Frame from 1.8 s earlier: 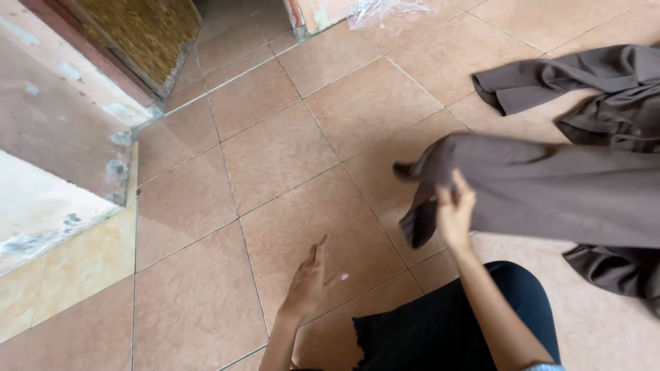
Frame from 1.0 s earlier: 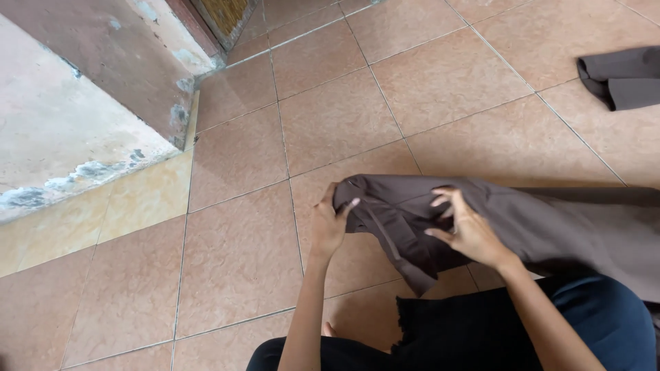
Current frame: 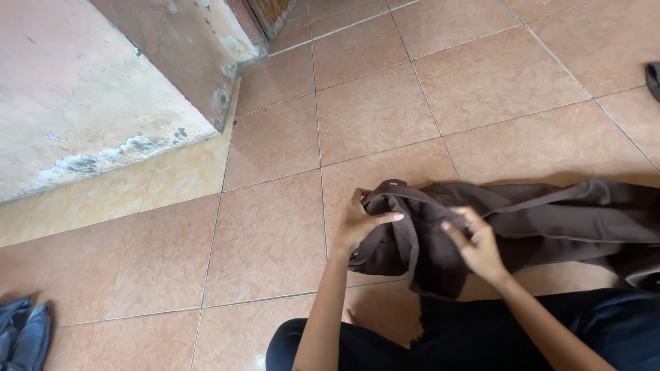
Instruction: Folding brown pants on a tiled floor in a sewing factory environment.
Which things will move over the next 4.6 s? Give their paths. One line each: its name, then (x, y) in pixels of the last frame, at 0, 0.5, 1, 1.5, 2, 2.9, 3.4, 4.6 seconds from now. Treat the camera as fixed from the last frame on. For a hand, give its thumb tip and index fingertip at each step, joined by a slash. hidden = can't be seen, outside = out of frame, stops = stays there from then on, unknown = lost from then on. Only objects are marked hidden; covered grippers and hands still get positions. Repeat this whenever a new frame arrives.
brown pants: (495, 229) (501, 225) (512, 228) (503, 229) (505, 229) (508, 222) (516, 227) (521, 225)
left hand: (399, 218)/(376, 196) (377, 223)/(373, 220) (411, 223)/(392, 221) (381, 227)/(382, 207) (373, 210)/(373, 205) (356, 200)/(350, 190) (408, 231)/(417, 199) (415, 240)/(416, 199)
right hand: (445, 229)/(444, 213) (522, 192)/(532, 182) (445, 235)/(441, 224) (472, 227)/(475, 234) (471, 224)/(477, 225) (449, 236)/(460, 230) (434, 245)/(433, 228) (437, 249)/(434, 232)

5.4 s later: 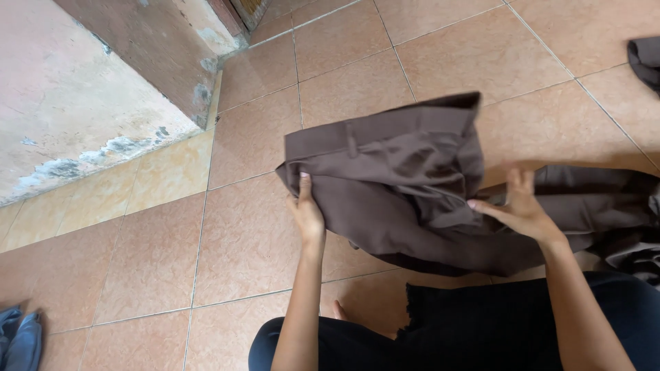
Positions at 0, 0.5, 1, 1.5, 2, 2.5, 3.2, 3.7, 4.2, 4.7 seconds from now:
brown pants: (433, 201) (418, 223) (415, 223) (411, 228) (410, 211) (363, 206) (353, 223) (347, 225) (338, 230) (316, 234)
left hand: (304, 176)/(316, 187) (242, 191)/(249, 200) (236, 187)/(231, 213) (404, 262)/(389, 226) (380, 230)/(382, 214) (295, 169)/(280, 161) (270, 206)/(259, 197) (415, 290)/(413, 259) (422, 241)/(420, 234) (413, 207)/(406, 210)
right hand: (471, 208)/(508, 169) (494, 254)/(493, 203) (469, 270)/(469, 241) (440, 217)/(441, 210) (437, 230)/(442, 205) (482, 195)/(480, 179) (487, 222)/(484, 220) (456, 260)/(443, 227) (436, 218)/(439, 213) (422, 230)/(426, 206)

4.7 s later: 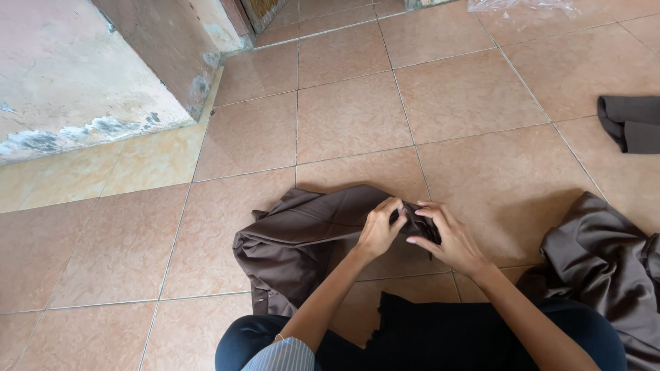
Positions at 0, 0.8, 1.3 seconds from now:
left hand: (406, 214)/(400, 217) (400, 223)/(408, 214) (359, 212)/(364, 204)
right hand: (413, 237)/(419, 215) (437, 221)/(434, 214) (488, 196)/(480, 189)

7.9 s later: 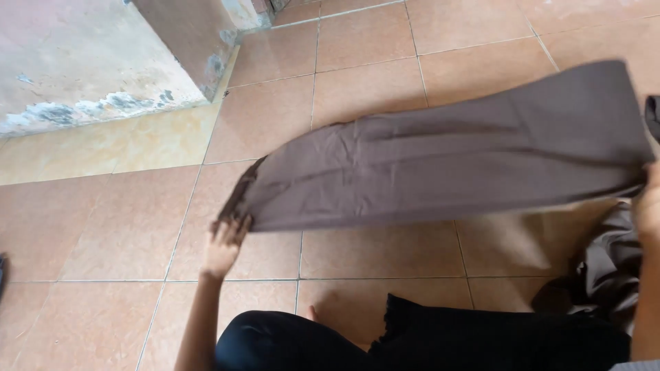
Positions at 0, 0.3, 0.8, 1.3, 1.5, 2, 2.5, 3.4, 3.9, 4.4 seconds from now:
brown pants: (433, 165) (418, 226) (407, 227) (401, 218) (398, 209) (405, 217) (404, 212) (405, 206) (406, 204) (417, 203)
left hand: (239, 235)/(246, 214) (266, 286)/(273, 272) (271, 267)/(265, 247) (341, 229)/(321, 212) (339, 227)/(319, 212) (340, 226)/(319, 211) (337, 224)/(316, 208) (317, 206)/(294, 186) (434, 243)/(429, 225) (433, 242)/(433, 242)
right hand: (648, 177)/(656, 164) (629, 248)/(638, 226) (595, 207)/(602, 197) (623, 227)/(622, 219) (607, 175)/(610, 161) (576, 220)/(635, 208) (569, 204)/(576, 198) (605, 234)/(629, 230) (613, 223)/(633, 225) (652, 216)/(659, 208)

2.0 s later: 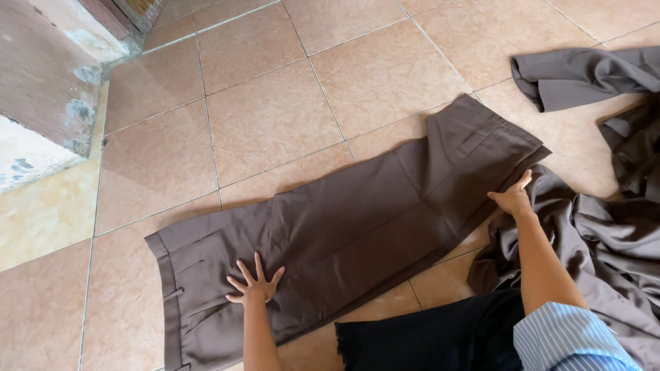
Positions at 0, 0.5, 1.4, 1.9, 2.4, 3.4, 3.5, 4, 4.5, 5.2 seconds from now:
brown pants: (345, 237) (342, 233) (342, 227) (343, 225) (352, 222) (354, 216) (353, 220) (340, 218) stops
left hand: (282, 268)/(255, 257) (278, 266)/(250, 255) (250, 254)/(216, 242) (378, 264)/(369, 246) (378, 262)/(377, 262) (348, 256)/(332, 240) (327, 240)/(301, 231) (232, 258)/(205, 255) (242, 230)/(220, 215) (178, 275)/(144, 277)
right hand: (493, 195)/(534, 172) (483, 184)/(488, 175) (518, 202)/(534, 192) (521, 190)/(536, 187) (549, 180)/(553, 171) (367, 254)/(357, 234) stops

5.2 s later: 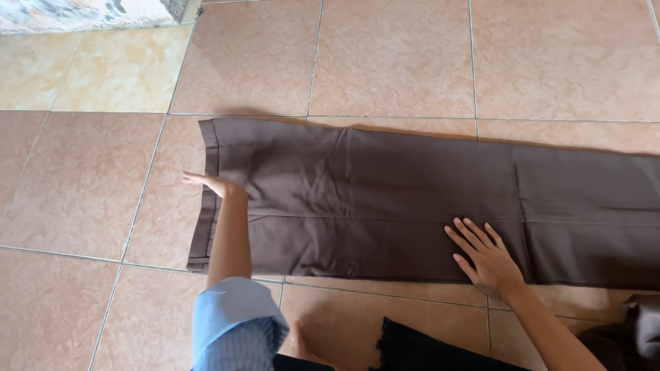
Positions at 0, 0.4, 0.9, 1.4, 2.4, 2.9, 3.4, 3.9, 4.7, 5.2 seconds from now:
brown pants: (438, 206) (431, 207) (434, 207) (428, 205) (448, 206) (433, 206) (450, 229) (462, 268) (386, 242) (368, 229)
left hand: (237, 187)/(206, 176) (303, 254)/(304, 221) (201, 225)/(167, 205) (288, 249)/(287, 219) (434, 261)/(422, 226) (431, 262)/(420, 226) (502, 300)/(498, 256) (539, 297)/(538, 281) (429, 225)/(420, 199) (386, 251)/(366, 214)
right hand: (454, 256)/(446, 230) (459, 253)/(452, 225) (458, 254)/(449, 226) (448, 250)/(439, 224) (565, 217)/(577, 194) outside outside outside (473, 282)/(478, 257) (481, 271)/(492, 249)

